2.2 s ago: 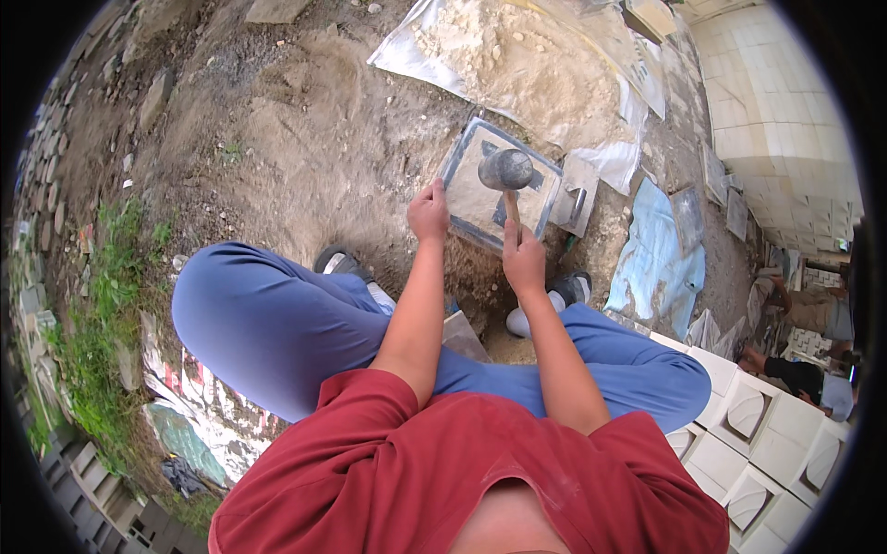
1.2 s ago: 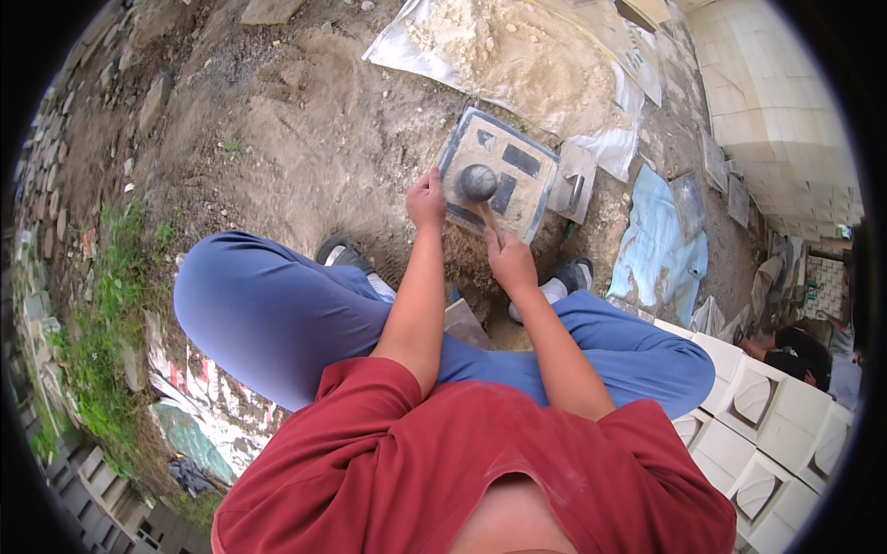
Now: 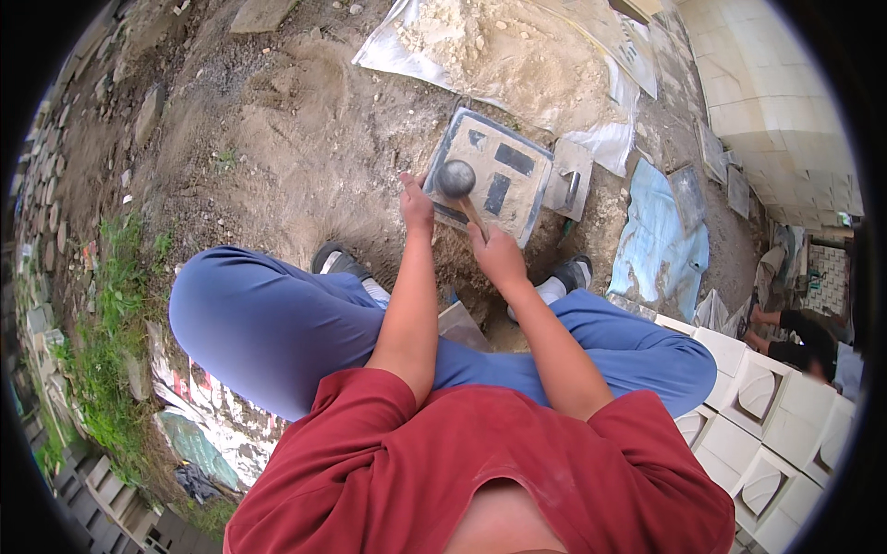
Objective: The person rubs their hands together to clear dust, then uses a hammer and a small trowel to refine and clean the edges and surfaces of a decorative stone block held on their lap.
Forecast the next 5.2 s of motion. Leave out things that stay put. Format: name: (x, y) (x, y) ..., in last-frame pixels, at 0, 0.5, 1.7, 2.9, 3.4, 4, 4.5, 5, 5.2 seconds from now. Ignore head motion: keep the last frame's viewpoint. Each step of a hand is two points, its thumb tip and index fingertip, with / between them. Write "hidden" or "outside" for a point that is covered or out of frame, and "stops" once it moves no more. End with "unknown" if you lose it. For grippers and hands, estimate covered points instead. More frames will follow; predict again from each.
rubber mallet with wooden handle: (463, 195) (469, 189) (475, 154) (493, 180) (491, 184) (498, 183) (494, 198) (498, 202) (503, 189)
left hand: (404, 174)/(430, 174) (424, 171)/(436, 183) stops
right hand: (474, 224)/(484, 239) (478, 217)/(489, 234) (485, 185)/(493, 204) (498, 208)/(509, 227) (494, 215)/(505, 232) (502, 213)/(509, 227) (501, 225)/(510, 242) (507, 229)/(514, 245) (513, 220)/(514, 239)

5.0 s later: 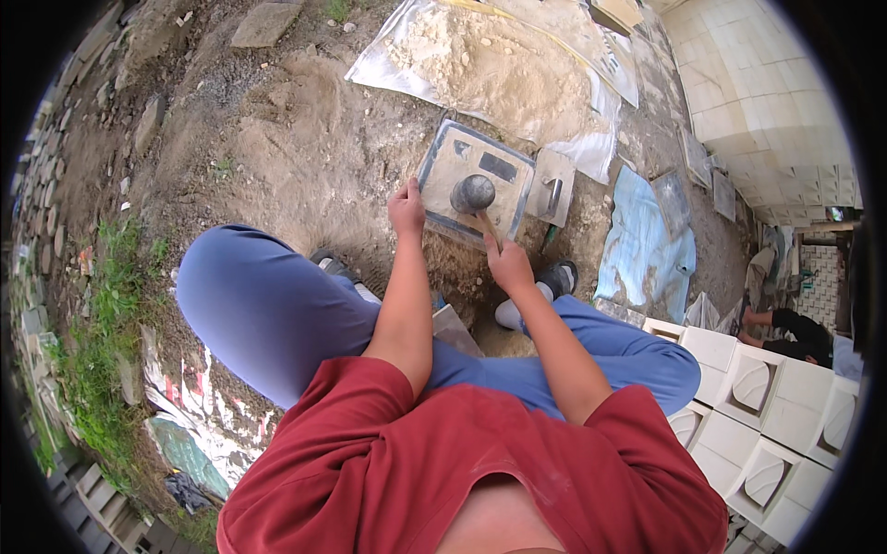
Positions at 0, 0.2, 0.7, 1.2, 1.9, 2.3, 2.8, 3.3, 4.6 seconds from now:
rubber mallet with wooden handle: (478, 208) (483, 194) (480, 202) (469, 213) (486, 181) (480, 155) (475, 149) (461, 142) (461, 131)
right hand: (487, 233)/(496, 250) (493, 223)/(495, 243) (493, 231)/(499, 249) (481, 242)/(489, 258) (488, 209)/(496, 225) (480, 188)/(486, 206) (479, 180)/(485, 203) (471, 170)/(478, 189) (474, 153)/(484, 172)

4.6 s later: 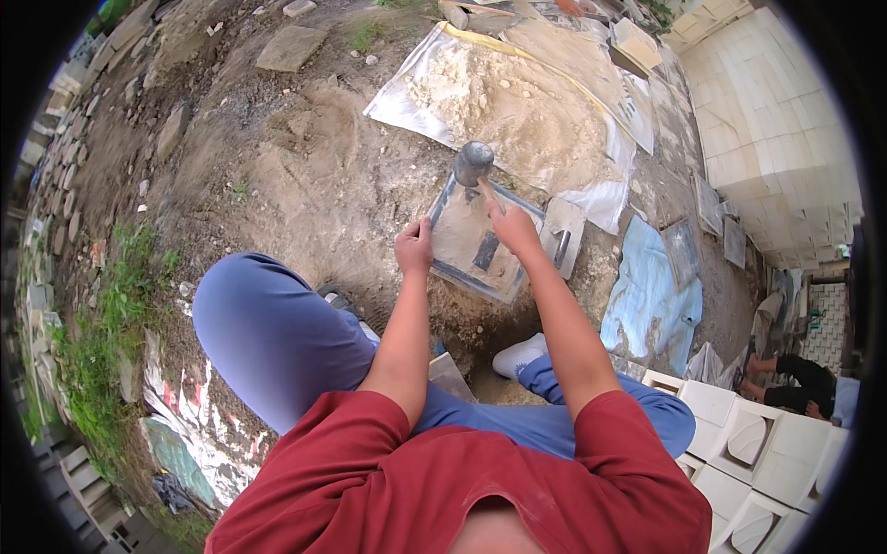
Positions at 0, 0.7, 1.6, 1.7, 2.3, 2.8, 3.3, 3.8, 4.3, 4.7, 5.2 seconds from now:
rubber mallet with wooden handle: (480, 177) (495, 188) (514, 193) (524, 190) (525, 195) (532, 208) (547, 212) (556, 222) (550, 224) (541, 245) (540, 259)
right hand: (490, 202)/(499, 220) (501, 209)/(510, 228) (516, 221)/(519, 239) (518, 222)/(520, 240) (526, 223)/(528, 242) (537, 229)/(539, 247) (547, 241)/(546, 261) (550, 250)/(549, 270) (544, 251)/(544, 271) (541, 268)/(540, 286) (541, 284)/(541, 301)

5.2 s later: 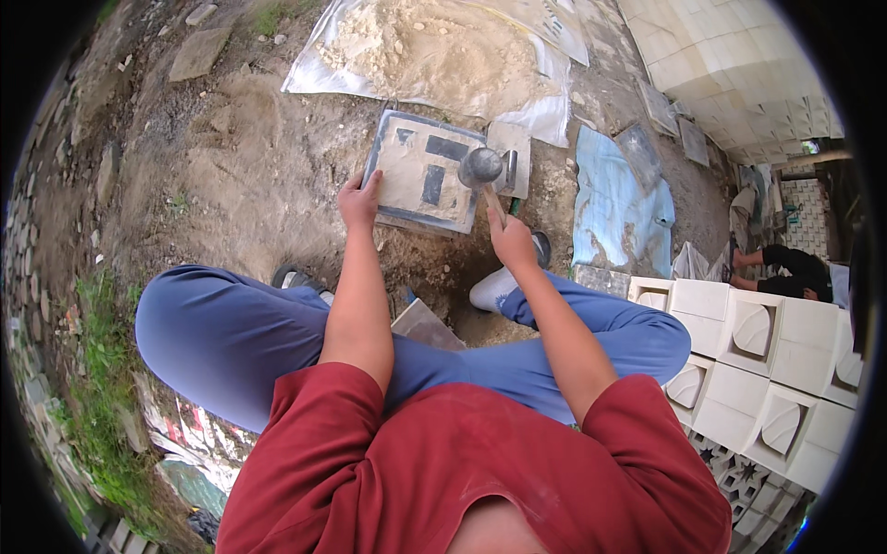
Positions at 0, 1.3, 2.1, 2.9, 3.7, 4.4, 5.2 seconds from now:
rubber mallet with wooden handle: (486, 183) (473, 208) (462, 210) (421, 189) (390, 179) (470, 142) (519, 146)
right hand: (493, 207)/(498, 225) (483, 240)/(491, 256) (472, 240)/(481, 254) (440, 215)/(455, 230) (426, 206)/(440, 223) (465, 180)/(470, 201) (491, 163)/(503, 170)

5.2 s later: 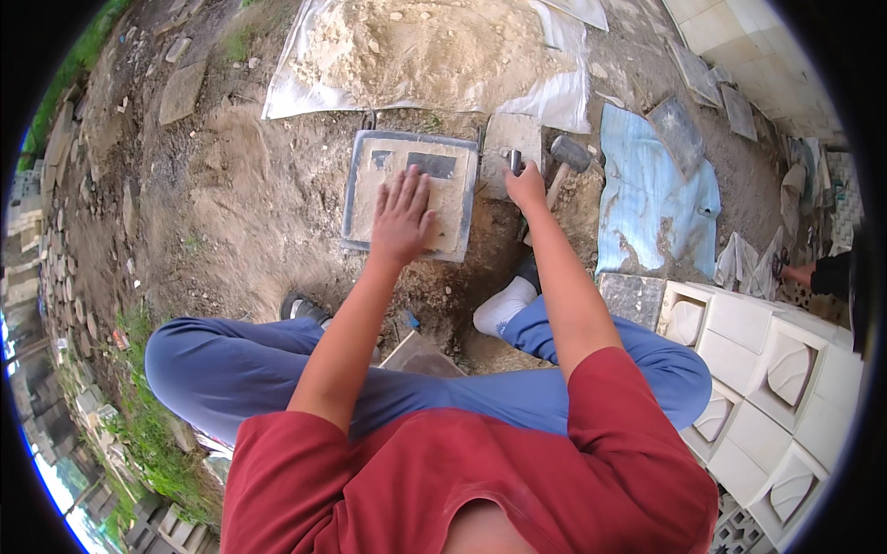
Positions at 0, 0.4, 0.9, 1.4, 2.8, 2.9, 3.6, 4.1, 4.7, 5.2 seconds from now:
flat rectangular trowel: (511, 157) (539, 124) (492, 147) (486, 180) (426, 271) (426, 283) (433, 282) (448, 230) (447, 223) (418, 296)
left hand: (432, 207)/(424, 173) (402, 196)/(389, 164) (370, 188)/(346, 175) (373, 187)/(367, 200) (387, 148)/(383, 147) (387, 148)/(383, 147) (380, 159)/(379, 149) (380, 162)/(377, 149) (373, 166)/(372, 152) (372, 171)/(376, 157)
right hand: (505, 162)/(523, 167) (538, 130)/(552, 140) (495, 134)/(524, 141) (497, 162)/(503, 167) (449, 265)/(458, 274) (448, 276)/(458, 283) (455, 271)/(468, 272) (462, 221)/(476, 221) (457, 204)/(473, 205) (434, 277)/(448, 276)

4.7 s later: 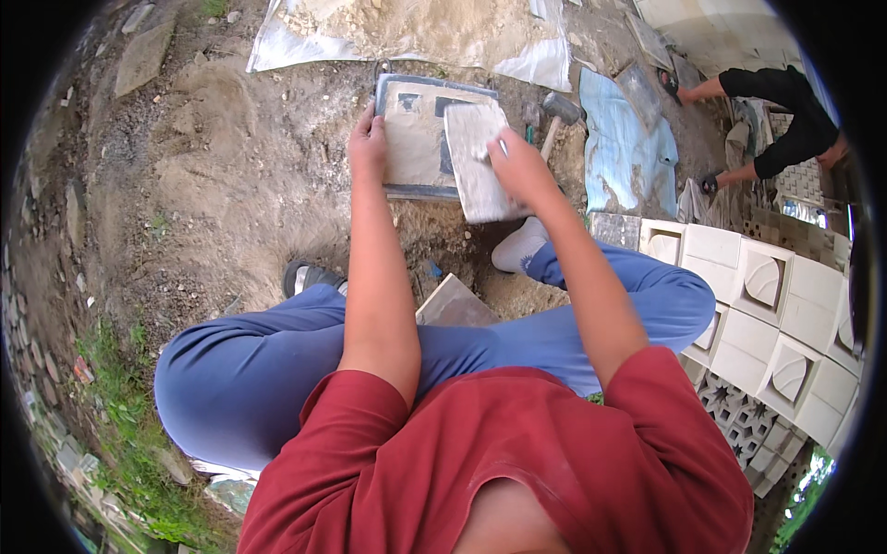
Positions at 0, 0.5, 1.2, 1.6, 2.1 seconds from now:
flat rectangular trowel: (485, 162) (468, 234) (437, 226) (420, 126) (423, 203)
left hand: (383, 116)/(377, 103) (381, 121)/(381, 108) (323, 135)/(362, 115) (304, 138)/(343, 109) (300, 155)/(354, 126)
right hand: (492, 145)/(501, 148) (475, 215)/(484, 215) (439, 214)/(451, 211) (425, 113)/(437, 115) (429, 184)/(442, 184)

